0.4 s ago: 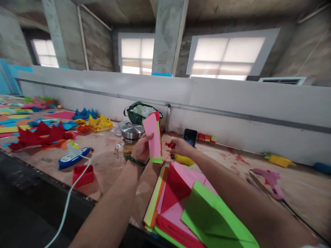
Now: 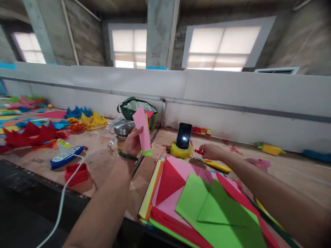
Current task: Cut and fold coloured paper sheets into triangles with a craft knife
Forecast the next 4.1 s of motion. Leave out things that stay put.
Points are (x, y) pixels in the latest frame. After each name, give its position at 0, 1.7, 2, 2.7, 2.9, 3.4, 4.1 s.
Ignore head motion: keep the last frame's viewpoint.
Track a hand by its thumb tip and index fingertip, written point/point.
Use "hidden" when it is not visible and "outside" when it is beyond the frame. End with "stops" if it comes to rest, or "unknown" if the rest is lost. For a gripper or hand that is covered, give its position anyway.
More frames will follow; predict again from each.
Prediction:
bunch of folded pink, red and green paper: (143, 130) hidden (160, 148) (160, 148) (160, 148) (160, 148) hidden
small red zigzag paper piece: (200, 152) (201, 157) (203, 158) (207, 158) stops
right hand: (199, 153)/(198, 149) (207, 161)/(203, 163) (198, 162)/(198, 161) (223, 169)/(214, 169) (227, 172)/(217, 171) (244, 180)/(233, 177) (213, 172)/(211, 167)

